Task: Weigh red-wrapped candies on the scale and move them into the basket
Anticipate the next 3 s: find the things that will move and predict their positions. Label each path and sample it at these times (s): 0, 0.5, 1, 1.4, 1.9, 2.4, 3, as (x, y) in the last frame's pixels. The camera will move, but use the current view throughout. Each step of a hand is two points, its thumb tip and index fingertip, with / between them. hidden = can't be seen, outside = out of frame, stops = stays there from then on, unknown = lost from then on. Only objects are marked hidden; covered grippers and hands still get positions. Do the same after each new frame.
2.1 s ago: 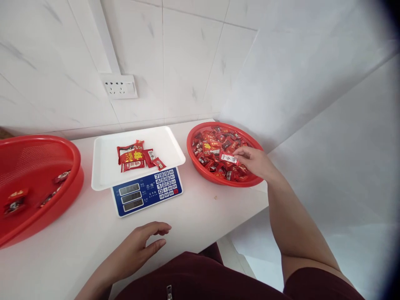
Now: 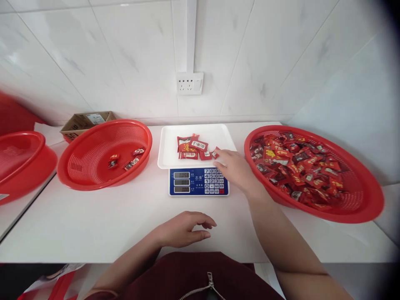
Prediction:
small red-wrapped candy: (215, 154) (220, 145) (213, 162) hidden hidden hidden hidden
left hand: (210, 237)/(218, 228) (206, 234)/(214, 227) (206, 231)/(213, 224) (212, 232)/(218, 233) (149, 167)/(144, 156) (168, 162)/(166, 155) (212, 151)/(207, 142)
right hand: (215, 160)/(213, 150) (219, 147)/(213, 137) (216, 164)/(210, 158) (206, 213)/(201, 214) (208, 212)/(202, 210) (206, 214)/(200, 211) (203, 222)/(198, 217)

